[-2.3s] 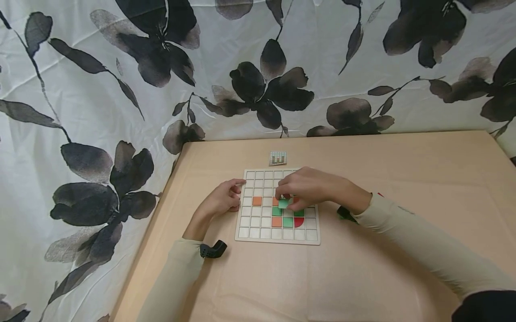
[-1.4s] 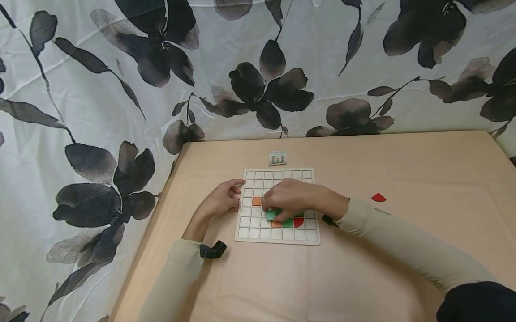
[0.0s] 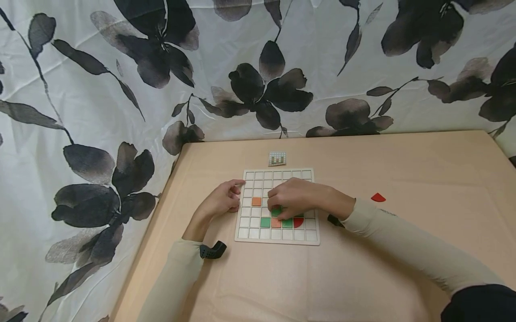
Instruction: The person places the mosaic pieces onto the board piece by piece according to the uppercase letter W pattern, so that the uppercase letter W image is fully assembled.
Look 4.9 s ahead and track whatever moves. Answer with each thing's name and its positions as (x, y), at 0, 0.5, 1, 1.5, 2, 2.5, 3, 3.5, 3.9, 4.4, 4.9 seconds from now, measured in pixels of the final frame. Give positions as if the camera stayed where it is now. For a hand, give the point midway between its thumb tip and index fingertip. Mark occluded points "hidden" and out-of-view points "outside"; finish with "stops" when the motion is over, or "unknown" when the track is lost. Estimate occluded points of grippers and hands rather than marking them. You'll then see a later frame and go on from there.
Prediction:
red quarter-circle tile: (378, 198) (378, 198) (378, 198) (378, 198) (378, 198) (375, 196) (374, 197) (372, 195) (369, 195) (366, 196) (363, 195)
right hand: (274, 216) (300, 205) (331, 197) (356, 198) (379, 198) (378, 200) (379, 200) (377, 198) (373, 197) (369, 200) (366, 198)

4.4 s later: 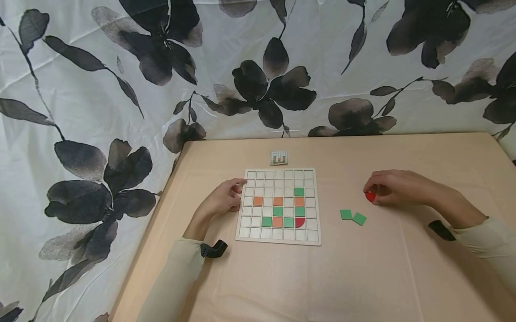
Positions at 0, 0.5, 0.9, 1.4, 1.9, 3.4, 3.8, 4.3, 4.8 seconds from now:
red quarter-circle tile: (370, 196) (368, 195) (367, 194) (365, 193) (356, 191) (311, 191) (299, 194) (283, 200) (273, 208)
right hand: (372, 200) (370, 198) (367, 197) (364, 195) (357, 194) (310, 195) (297, 197) (281, 203) (270, 211)

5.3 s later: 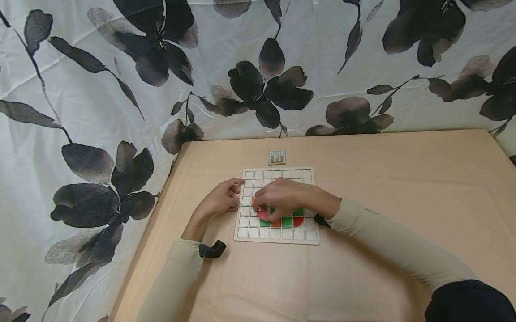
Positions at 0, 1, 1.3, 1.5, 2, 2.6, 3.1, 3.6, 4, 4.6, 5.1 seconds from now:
right hand: (259, 216) (253, 223) (253, 223) (254, 222) (263, 216) (288, 208) (312, 204) (333, 210) (342, 215) (345, 208) (344, 208)

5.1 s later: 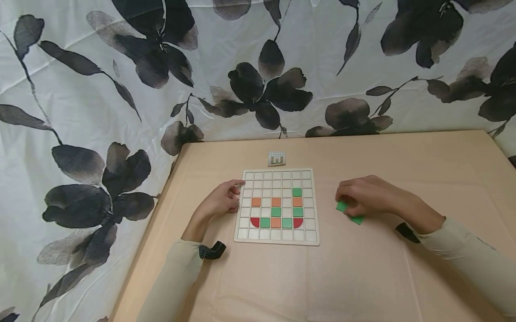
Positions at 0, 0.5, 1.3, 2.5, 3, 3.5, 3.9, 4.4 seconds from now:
green square tile: (342, 207) (335, 203) (307, 197) (267, 205) (259, 210) stops
right hand: (343, 209) (335, 205) (307, 198) (267, 206) (258, 209) (256, 212) (254, 213) (261, 206)

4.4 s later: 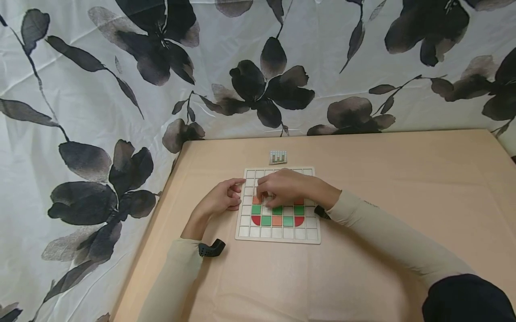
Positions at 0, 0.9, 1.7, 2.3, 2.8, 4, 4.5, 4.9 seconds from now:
green square tile: (359, 217) (359, 217) (359, 217) (359, 217) (359, 217) (353, 211) (347, 210) (343, 204)
right hand: (262, 204) (315, 202) (348, 209) (361, 220) (361, 220) (353, 213) (348, 213) (344, 207)

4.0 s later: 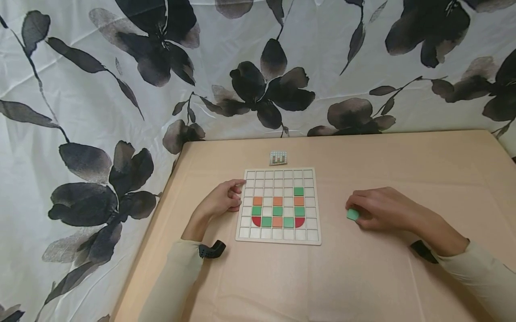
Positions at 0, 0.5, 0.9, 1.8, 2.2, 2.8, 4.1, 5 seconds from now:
green square tile: (353, 215) (347, 213) (342, 207) (318, 192) (305, 190) (287, 191) (263, 193) (258, 192)
right hand: (353, 216) (348, 216) (343, 210) (319, 194) (305, 192) (287, 193) (261, 193) (258, 194)

